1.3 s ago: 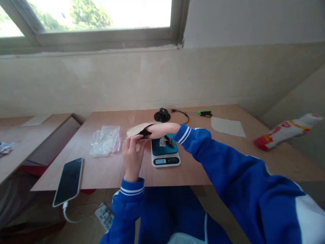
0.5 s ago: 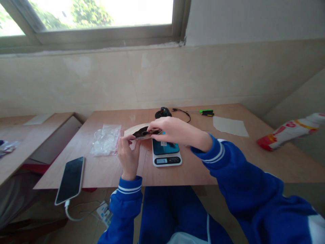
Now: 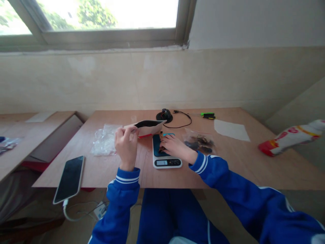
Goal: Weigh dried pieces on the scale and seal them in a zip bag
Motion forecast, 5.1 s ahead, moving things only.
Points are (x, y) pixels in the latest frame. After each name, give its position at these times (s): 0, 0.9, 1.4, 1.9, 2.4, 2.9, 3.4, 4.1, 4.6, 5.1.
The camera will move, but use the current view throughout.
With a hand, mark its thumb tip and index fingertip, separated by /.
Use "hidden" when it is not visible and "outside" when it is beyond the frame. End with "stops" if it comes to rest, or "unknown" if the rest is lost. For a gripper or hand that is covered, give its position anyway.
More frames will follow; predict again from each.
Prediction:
brown paper pouch with red label: (146, 129) (138, 131) (138, 130) (136, 132) (143, 128) (134, 119) stops
small bunch of brown dried peel pieces: hidden hidden hidden hidden (160, 126) (157, 139) (161, 138) stops
left hand: (137, 130)/(136, 129) (142, 137)/(144, 137) (143, 139)/(145, 138) (140, 140)/(142, 138) (132, 125)/(131, 125) (120, 109)/(124, 110) (123, 111)/(124, 111) (124, 111)/(124, 112) (120, 116)/(116, 106) (112, 139)/(105, 133)

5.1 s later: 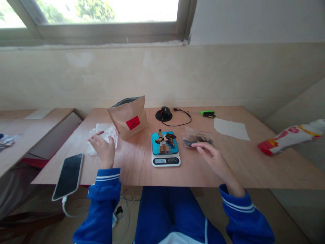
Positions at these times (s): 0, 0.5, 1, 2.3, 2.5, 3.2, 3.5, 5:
clear zip bag with red seal: hidden (109, 136) (119, 140) (166, 149) (151, 152) (146, 150) (146, 149) (155, 147)
left hand: (110, 137)/(104, 130) (115, 143)/(114, 144) (123, 159)/(122, 159) (152, 165)/(153, 176) (147, 161)/(148, 174) (143, 156)/(145, 168) (143, 154)/(146, 165) (154, 148)/(153, 159)
right hand: (197, 148)/(192, 147) (211, 157)/(205, 156) (185, 160)/(176, 157) (183, 145)/(176, 142) (177, 144)/(168, 136) (161, 147)/(165, 136) (167, 141)/(169, 135) (159, 146)/(159, 134)

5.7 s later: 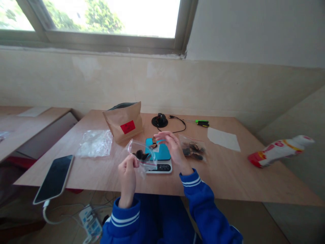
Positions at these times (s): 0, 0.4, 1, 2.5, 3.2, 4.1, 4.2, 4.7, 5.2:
clear zip bag with red seal: (142, 156) (141, 157) (141, 159) (144, 155) (160, 157) (158, 169) (160, 168) (163, 167) (165, 169)
bunch of dark dried peel pieces: (141, 155) (141, 157) (141, 159) (146, 153) (163, 155) (155, 170) (155, 168) (159, 167) (162, 170)
small bunch of brown dried peel pieces: (154, 143) (155, 144) (159, 143) (149, 148) hidden hidden hidden hidden hidden
left hand: (133, 157)/(134, 168) (132, 157)/(132, 170) (133, 158)/(134, 170) (138, 161)/(145, 169) (145, 156)/(145, 151) (141, 157)/(143, 158) (141, 156)/(143, 158) (142, 157)/(144, 159) (141, 159)/(145, 163)
right hand: (164, 137)/(156, 135) (153, 147)/(148, 141) (159, 144)/(155, 142) (158, 154)/(153, 145) (179, 158)/(173, 156) (177, 172)/(178, 167) (180, 166)/(181, 166) (187, 159)/(184, 159) (184, 161)/(179, 163)

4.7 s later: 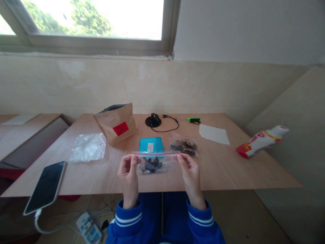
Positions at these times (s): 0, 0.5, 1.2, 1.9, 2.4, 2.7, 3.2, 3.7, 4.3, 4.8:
clear zip bag with red seal: (156, 164) (157, 166) (160, 168) (163, 169) (162, 171) (160, 171) (161, 171) (161, 172) (161, 177) (160, 177)
bunch of dark dried peel pieces: (151, 165) (153, 167) (157, 169) (161, 171) (160, 173) (157, 172) (162, 173) (162, 174) (162, 180) (161, 180)
left hand: (134, 156)/(137, 158) (133, 158)/(137, 162) (141, 158)/(143, 163) (151, 163)/(151, 162) (150, 165)/(151, 165) (149, 165)/(150, 164) (154, 168)/(156, 168) (157, 168)/(159, 168) (158, 170)/(159, 171) (154, 167)/(156, 170)
right hand: (178, 155)/(176, 155) (174, 157)/(171, 159) (178, 156)/(175, 160) (175, 159)/(174, 160) (171, 165)/(170, 166) (175, 163)/(174, 159) (170, 163)/(170, 168) (166, 165)/(166, 168) (163, 166)/(163, 170) (161, 166)/(162, 169)

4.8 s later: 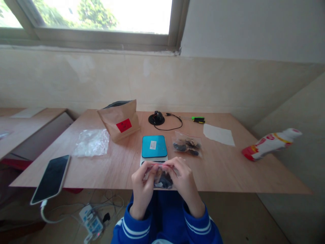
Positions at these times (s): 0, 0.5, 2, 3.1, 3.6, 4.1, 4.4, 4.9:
brown paper pouch with red label: (120, 121) (120, 121) (121, 136) (123, 138) (120, 141) (120, 141) (120, 139) (121, 134)
clear zip bag with red seal: (163, 176) (168, 171) (185, 142) stops
bunch of dark dried peel pieces: (164, 180) (169, 175) (186, 142) stops
pale and brown dried peel pieces: hidden hidden hidden hidden hidden (126, 139) (121, 125) (151, 136)
left hand: (157, 166)/(159, 169) (153, 158)/(158, 162) (132, 149)/(138, 147) (133, 147)/(131, 142) (133, 149)/(114, 145) (127, 147)/(113, 138) (124, 141)/(111, 134) unknown
right hand: (164, 165)/(164, 168) (175, 157)/(174, 163) unknown

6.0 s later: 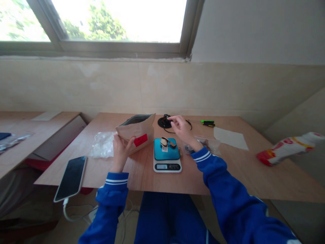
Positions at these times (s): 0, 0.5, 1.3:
small dark dried peel piece: hidden (182, 151) (172, 149)
right hand: (172, 121)/(168, 119) (180, 153)/(178, 155) (174, 149)/(174, 149)

